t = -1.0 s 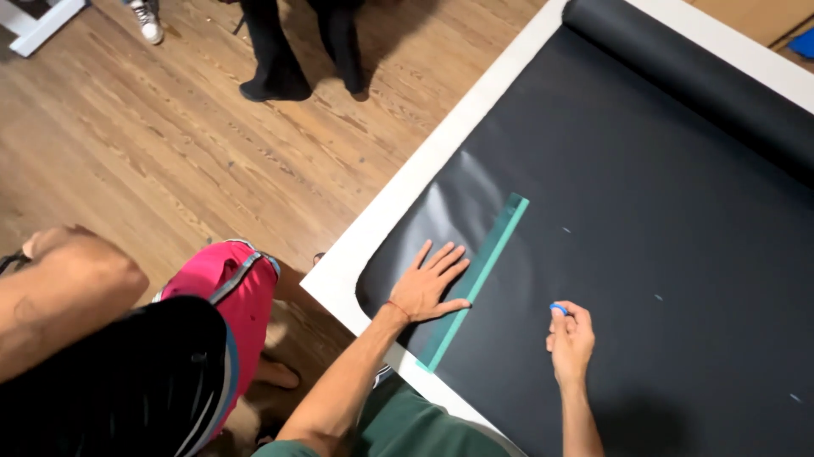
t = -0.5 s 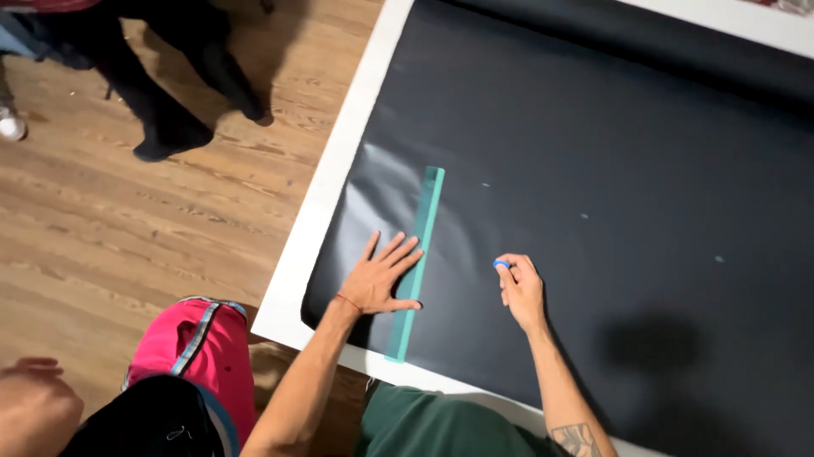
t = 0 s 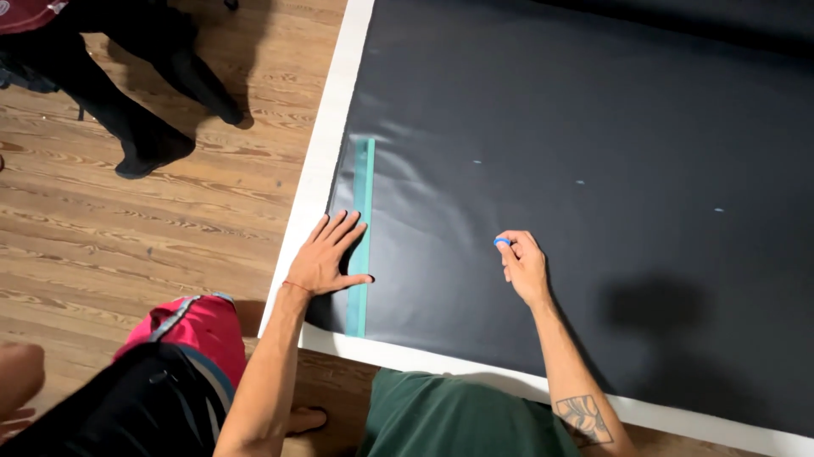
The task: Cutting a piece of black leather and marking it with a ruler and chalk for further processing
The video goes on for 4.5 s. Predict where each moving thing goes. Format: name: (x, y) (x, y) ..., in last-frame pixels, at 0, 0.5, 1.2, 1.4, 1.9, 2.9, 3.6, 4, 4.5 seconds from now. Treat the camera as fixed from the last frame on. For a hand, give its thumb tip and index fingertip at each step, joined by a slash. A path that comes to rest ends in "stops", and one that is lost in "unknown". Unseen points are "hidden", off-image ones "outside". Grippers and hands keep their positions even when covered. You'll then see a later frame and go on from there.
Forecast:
green transparent ruler: (361, 237) (357, 232) (356, 231) (355, 227) (354, 223) (352, 226) (348, 226) stops
blue tailor's chalk: (502, 241) (503, 241) (506, 241) (507, 238) (510, 236) (388, 142) (386, 143) (381, 141) (434, 145)
left hand: (375, 283)/(367, 224) (354, 298)/(363, 222) (349, 303)/(361, 227) (349, 300)/(360, 224) (346, 295)/(358, 221) (344, 291)/(355, 221) (345, 286)/(352, 219) stops
right hand: (502, 243)/(499, 239) (503, 243)/(501, 238) (505, 242)/(503, 237) (506, 238)/(505, 235) (509, 236)/(508, 233) (385, 145)/(383, 139) (385, 143)/(382, 142) (382, 142)/(379, 141) (431, 149)/(432, 144)

